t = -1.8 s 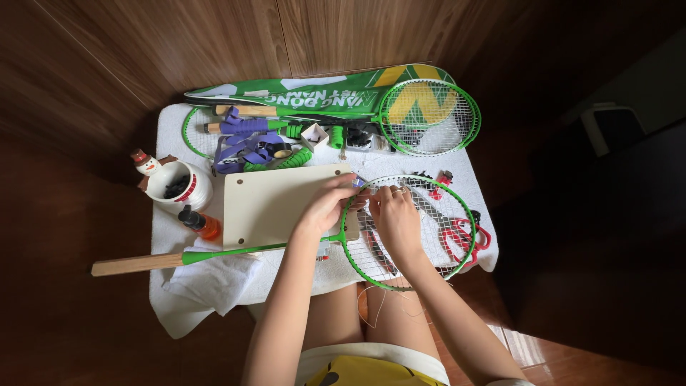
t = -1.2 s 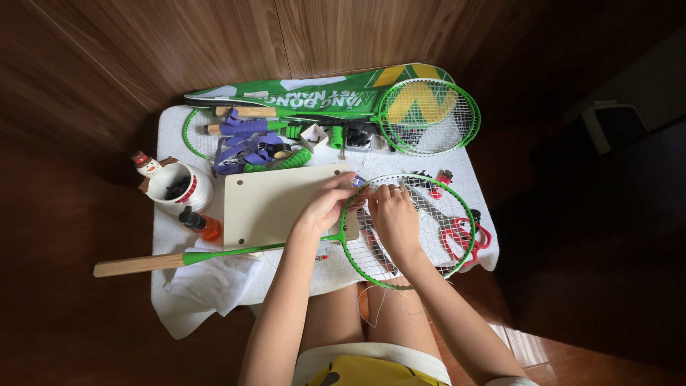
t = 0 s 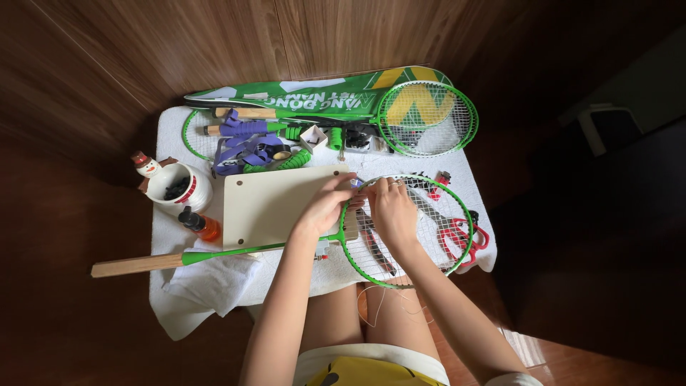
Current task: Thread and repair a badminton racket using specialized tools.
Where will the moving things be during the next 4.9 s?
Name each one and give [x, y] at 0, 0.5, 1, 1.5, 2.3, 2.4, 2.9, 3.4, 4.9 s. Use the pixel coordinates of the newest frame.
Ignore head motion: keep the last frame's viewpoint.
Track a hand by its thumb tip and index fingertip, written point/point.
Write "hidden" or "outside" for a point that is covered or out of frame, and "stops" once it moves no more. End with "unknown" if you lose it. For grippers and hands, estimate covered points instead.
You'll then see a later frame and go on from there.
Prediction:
loose white racket string: [377, 300] [383, 299] [385, 300] [381, 301] [489, 86] [399, 305] [400, 305] [496, 116] [421, 301]
left hand: [352, 192]/[358, 176] [353, 192]/[359, 174] [358, 182]/[369, 182] [344, 171]/[343, 170] [343, 205]/[344, 197] [341, 206]/[339, 206] [340, 206]/[339, 208] [342, 205]/[340, 204] [342, 202]/[345, 200]
right hand: [370, 190]/[380, 192] [372, 192]/[381, 189] [371, 187]/[380, 186] [360, 177]/[361, 170] outside/[527, 13] [462, 70]/[456, 63] [360, 181]/[361, 178] [554, 81]/[548, 93] [398, 135]/[394, 138]

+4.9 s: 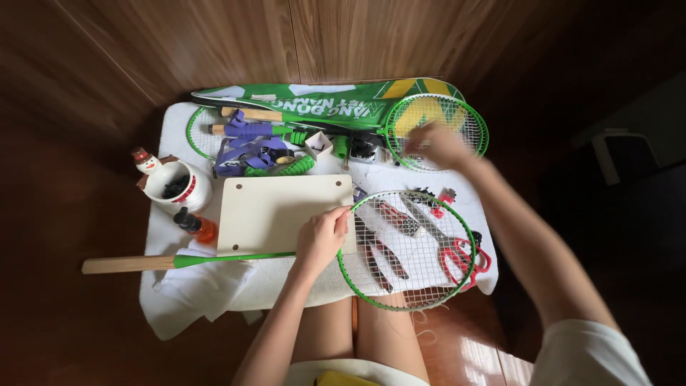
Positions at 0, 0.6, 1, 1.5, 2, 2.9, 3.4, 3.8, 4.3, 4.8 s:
loose white racket string: [418, 322] [409, 326] [405, 324] [506, 141] [416, 326] [400, 324] [534, 135] [408, 320] [372, 316] [497, 191]
right hand: [408, 149]/[404, 152] [435, 147]/[435, 126] [378, 180]/[380, 179] [528, 111]/[538, 100] [372, 183]/[370, 178] [375, 189]/[376, 187] [573, 105]/[582, 102] [375, 184]/[370, 180] [404, 156]/[402, 152] [450, 138]/[455, 114]

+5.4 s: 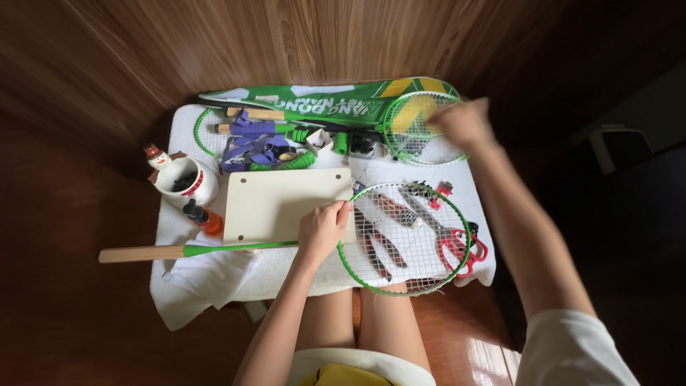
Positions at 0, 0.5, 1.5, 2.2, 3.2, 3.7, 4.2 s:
loose white racket string: [402, 161] [397, 174] [354, 182] [489, 195] [497, 204] [495, 201] hidden
left hand: [348, 205]/[347, 209] [351, 204]/[347, 209] [352, 204]/[348, 215] [372, 172]/[373, 183] [372, 173]/[374, 181] [370, 173]/[375, 180] [369, 172]/[374, 169]
right hand: [437, 119]/[428, 121] [424, 154]/[419, 156] [350, 156]/[350, 163] [419, 190]/[413, 181] [411, 251]/[384, 257] [408, 234]/[383, 238] [428, 227]/[411, 217]

